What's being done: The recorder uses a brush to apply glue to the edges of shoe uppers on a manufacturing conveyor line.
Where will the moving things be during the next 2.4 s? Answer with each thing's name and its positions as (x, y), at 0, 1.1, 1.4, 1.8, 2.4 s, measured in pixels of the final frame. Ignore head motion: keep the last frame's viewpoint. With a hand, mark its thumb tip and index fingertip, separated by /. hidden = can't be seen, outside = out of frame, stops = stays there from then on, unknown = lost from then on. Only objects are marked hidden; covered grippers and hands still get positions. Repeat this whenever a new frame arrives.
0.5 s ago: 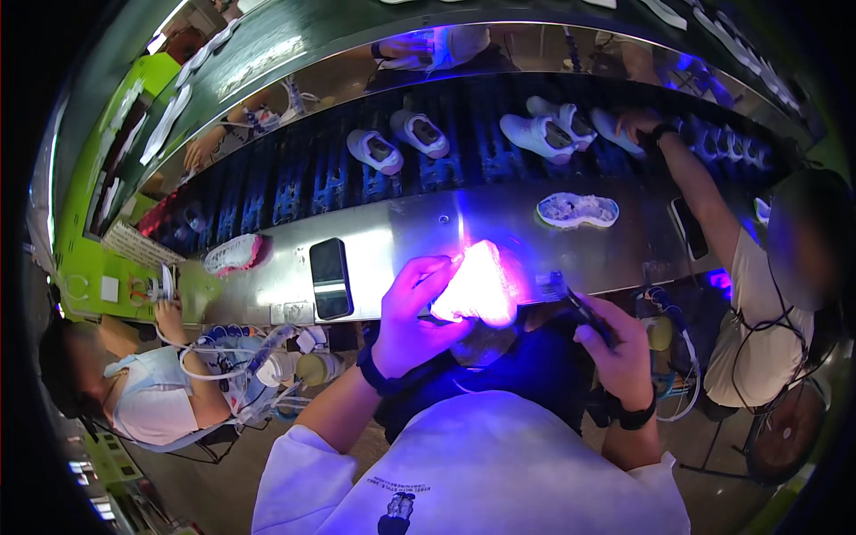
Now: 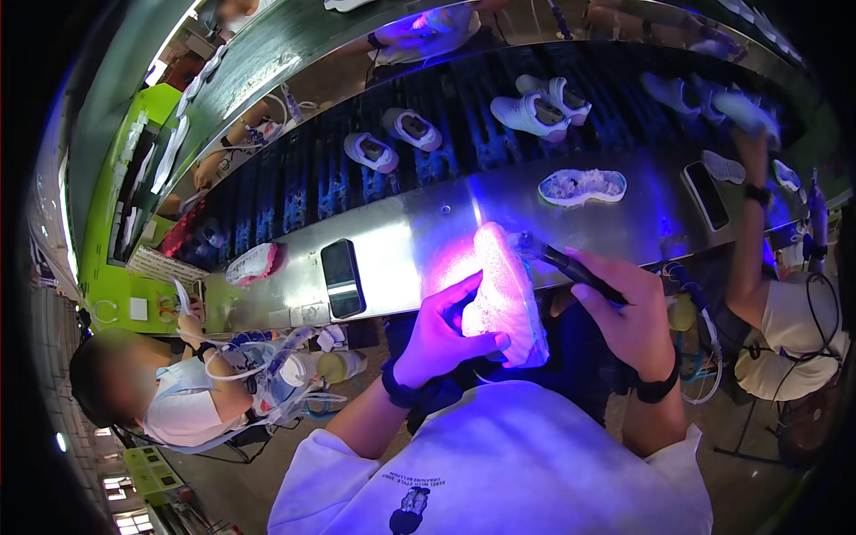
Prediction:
white knit shoe upper: (506, 298) (515, 281) (514, 277) (526, 289) (348, 171)
black-handled glue brush: (568, 266) (601, 291) (605, 302) (602, 306) (611, 248)
left hand: (508, 341)/(497, 273) (520, 318)/(503, 258) (501, 301)/(512, 279) (507, 306)/(530, 300) (329, 161)/(318, 167)
right hand: (582, 292)/(579, 251) (600, 309)/(595, 278) (609, 326)/(606, 288) (615, 331)/(612, 290) (611, 275)/(610, 253)

